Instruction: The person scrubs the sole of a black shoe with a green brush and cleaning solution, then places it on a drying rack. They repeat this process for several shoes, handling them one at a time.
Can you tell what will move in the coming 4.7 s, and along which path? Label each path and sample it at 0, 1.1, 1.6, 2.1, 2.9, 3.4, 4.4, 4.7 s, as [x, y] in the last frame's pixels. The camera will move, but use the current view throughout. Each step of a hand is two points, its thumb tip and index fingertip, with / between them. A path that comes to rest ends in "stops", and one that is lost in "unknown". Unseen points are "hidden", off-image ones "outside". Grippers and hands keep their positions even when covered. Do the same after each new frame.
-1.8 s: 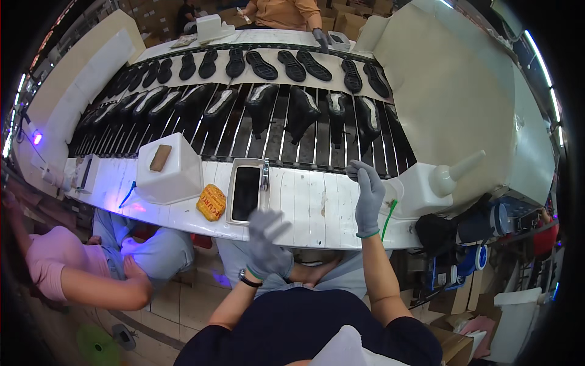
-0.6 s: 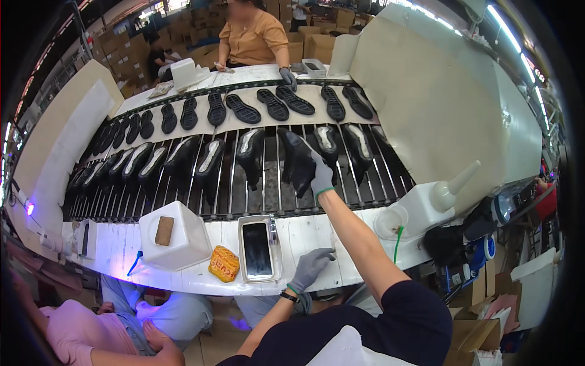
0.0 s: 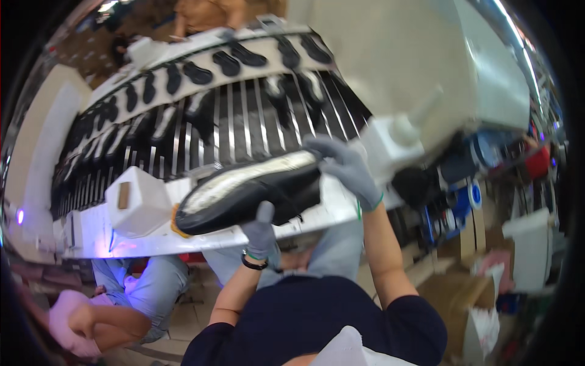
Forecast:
black ankle boot with white underside: [249, 193] [249, 228] [259, 231] [259, 233] [259, 233] [258, 232] [271, 230] [281, 232]
green brush: hidden [360, 164] [363, 162] [359, 169] [359, 169] [364, 181] [369, 169] [312, 240]
left hand: [262, 203]/[249, 189] [258, 242]/[240, 232] [257, 248]/[236, 237] [243, 256]/[218, 245] [269, 247]/[245, 233] [276, 246]/[252, 231] [292, 244]/[264, 225] [260, 219]/[295, 215]
right hand: [317, 168]/[308, 141] [367, 176]/[371, 170] [367, 172]/[372, 171] [361, 149]/[365, 146] [370, 165]/[365, 155] [370, 191]/[374, 186] [370, 184]/[363, 174] [324, 242]/[316, 230]

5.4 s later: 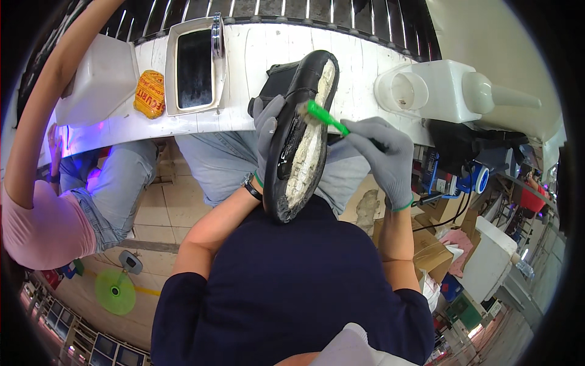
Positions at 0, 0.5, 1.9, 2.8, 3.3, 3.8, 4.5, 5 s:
black ankle boot with white underside: [300, 135] [302, 134] [304, 137] [305, 138] [327, 72] [324, 63] [320, 62] [312, 67]
green brush: [329, 120] [338, 103] [324, 162] [337, 158] [371, 36] [389, 3] [353, 43] [385, 46]
left hand: [315, 140]/[271, 122] [314, 136]/[277, 122] [333, 147]/[290, 117] [319, 164]/[327, 90] [299, 108]/[323, 79] [294, 85]/[325, 60] [286, 84]/[320, 55] [290, 103]/[321, 64]
right hand: [350, 139]/[345, 124] [359, 117]/[353, 107] [344, 174]/[337, 155] [363, 166]/[357, 145] [409, 56]/[406, 36] [420, 34]/[418, 16] [400, 52]/[393, 39] [404, 82]/[404, 60]

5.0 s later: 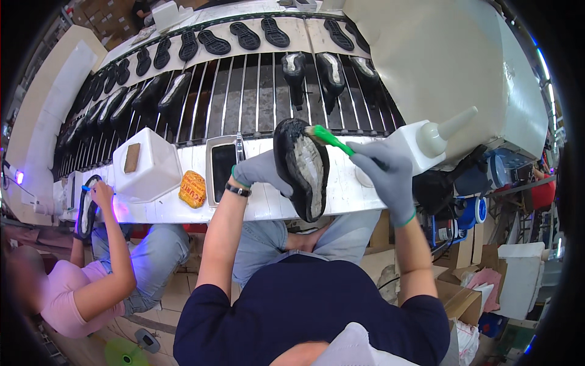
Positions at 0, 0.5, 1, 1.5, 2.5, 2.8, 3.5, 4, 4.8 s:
black ankle boot with white underside: [303, 168] [303, 191] [281, 159] [289, 213] [305, 220] stops
green brush: [337, 144] [317, 185] [388, 173] [381, 174] [318, 197] [306, 178] [316, 183] [309, 176] [323, 197]
left hand: [292, 196]/[309, 165] [299, 223]/[311, 183] [277, 188]/[279, 156] [268, 187]/[295, 192] [285, 196]/[302, 201] [287, 197]/[303, 201] [289, 196]/[302, 198] stops
right hand: [351, 163]/[347, 149] [343, 199]/[340, 180] [393, 184]/[397, 177] [386, 186]/[382, 185] [334, 200]/[330, 194] [320, 183]/[321, 180] [328, 180]/[325, 178] [325, 175]/[322, 173] [338, 197]/[335, 195]

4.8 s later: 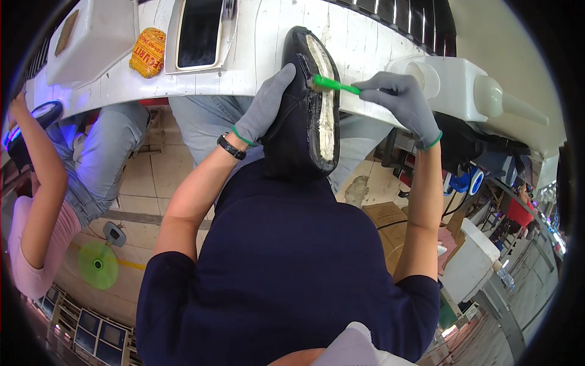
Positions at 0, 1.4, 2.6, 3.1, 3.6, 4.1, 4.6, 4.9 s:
black ankle boot with white underside: [306, 105] [319, 114] [312, 121] [306, 96] [304, 91] [297, 54] [302, 50] [294, 38]
green brush: [341, 87] [364, 152] [374, 127] [374, 113] [376, 146] [375, 76] [355, 67] [363, 69]
left hand: [290, 68]/[305, 76] [334, 65]/[350, 85] [347, 108]/[366, 103] [318, 38]/[335, 57] [319, 35]/[331, 62] [320, 32]/[295, 18] [289, 107]/[298, 44] [280, 91]/[276, 27]
right hand: [363, 96]/[359, 90] [390, 154]/[379, 136] [401, 132]/[391, 108] [405, 129]/[396, 103] [406, 146]/[397, 131] [385, 95]/[380, 90] [362, 85]/[354, 85] [366, 84]/[357, 77]

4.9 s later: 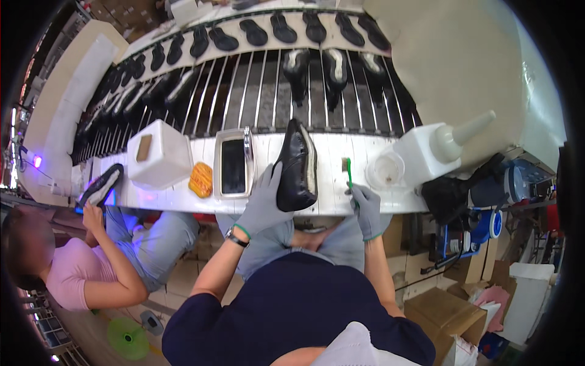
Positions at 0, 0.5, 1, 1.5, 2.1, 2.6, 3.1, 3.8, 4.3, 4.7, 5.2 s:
black ankle boot with white underside: [297, 167] [289, 143] [243, 141] [214, 100] [248, 83] [243, 88] [243, 88] [243, 88] hidden hidden hidden
black ankle boot with white underside: [335, 75] [335, 75] [335, 75] [335, 75] [335, 75] [335, 75] [335, 75] [325, 73] [255, 130] [281, 198] [287, 210]
green brush: [350, 177] [352, 175] [355, 175] [357, 176] [349, 174] [356, 188] [352, 199] [354, 186] [400, 185] [393, 179] [395, 184]
left hand: [290, 208]/[279, 164] [284, 170]/[269, 148] [229, 165]/[227, 156] [204, 118]/[204, 115] [248, 104]/[238, 107] [313, 56]/[313, 67] [318, 51]/[327, 60] [298, 47]/[308, 44] [279, 132]/[252, 115] [305, 211]/[300, 192] [309, 217]/[303, 194]
right hand: [355, 188]/[348, 185] [357, 188]/[351, 185] [358, 188]/[351, 184] [360, 186]/[353, 183] [352, 185]/[342, 184] [357, 199]/[345, 193] [354, 207]/[341, 207] [354, 198]/[345, 194] [403, 203]/[406, 195] [397, 189]/[400, 187] [398, 192]/[394, 192]

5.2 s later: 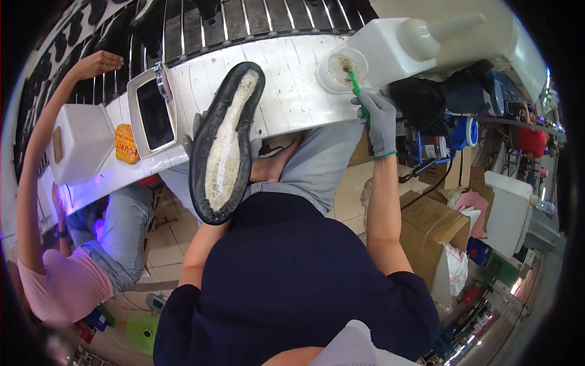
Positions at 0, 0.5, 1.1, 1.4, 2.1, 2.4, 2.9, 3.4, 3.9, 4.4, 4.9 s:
black ankle boot with white underside: [226, 144] [249, 136] [249, 140] [249, 140] [253, 140] [254, 138] [250, 137] [255, 140] [257, 102] [237, 83] [210, 89]
green brush: [355, 85] [309, 70] [271, 122] [277, 90] [280, 102] [279, 135] [270, 180] [278, 159] [258, 87] [251, 103] [352, 80]
left hand: [254, 144]/[239, 118] [296, 148]/[270, 117] [280, 143]/[227, 126] [277, 139]/[222, 131] [276, 139]/[231, 124] [271, 137]/[232, 118] [264, 132]/[239, 103] [272, 156]/[250, 99] [246, 149]/[262, 94] [226, 120]/[236, 79] [191, 95]/[200, 77]
right hand: [361, 95]/[355, 95] [325, 95]/[311, 86] [291, 135]/[285, 121] [294, 106]/[291, 96] [299, 117]/[295, 110] [300, 145]/[292, 135] [294, 176]/[283, 162] [302, 162]/[291, 141] [303, 86]/[291, 69] [295, 82]/[285, 69] [359, 92]/[362, 88]

